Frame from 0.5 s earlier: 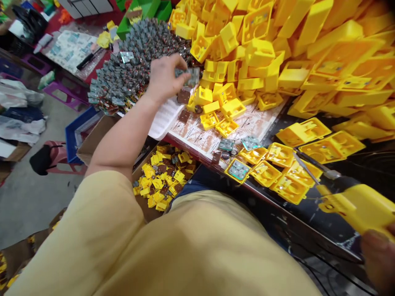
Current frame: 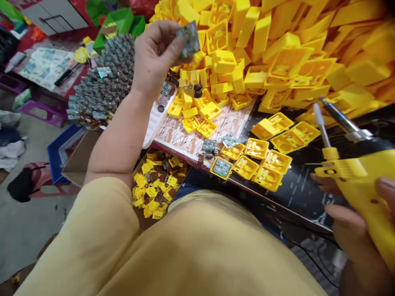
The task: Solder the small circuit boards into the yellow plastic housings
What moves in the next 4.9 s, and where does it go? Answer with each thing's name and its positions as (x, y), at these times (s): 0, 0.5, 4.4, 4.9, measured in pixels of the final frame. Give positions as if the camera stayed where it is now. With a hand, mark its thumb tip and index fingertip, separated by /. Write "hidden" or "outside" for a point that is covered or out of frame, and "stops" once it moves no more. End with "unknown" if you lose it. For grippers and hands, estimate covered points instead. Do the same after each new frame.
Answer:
yellow soldering gun: hidden (345, 153) (325, 197) (349, 189)
left hand: (180, 31)/(180, 28) (229, 131)/(231, 139) (261, 149)/(258, 153) (262, 147)/(260, 151)

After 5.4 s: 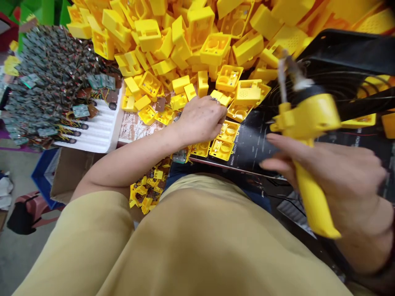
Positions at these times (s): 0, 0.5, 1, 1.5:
yellow soldering gun: (307, 122) (277, 87) (302, 136) (278, 131)
yellow plastic housing: (240, 110) (244, 113) (252, 154) (239, 146)
left hand: (216, 120)/(216, 124) (221, 128)/(219, 123) (213, 143)/(219, 121) (164, 100)/(164, 101)
right hand: (263, 152)/(262, 137) (247, 126)/(252, 115) (247, 168)/(265, 149) (239, 159)/(248, 147)

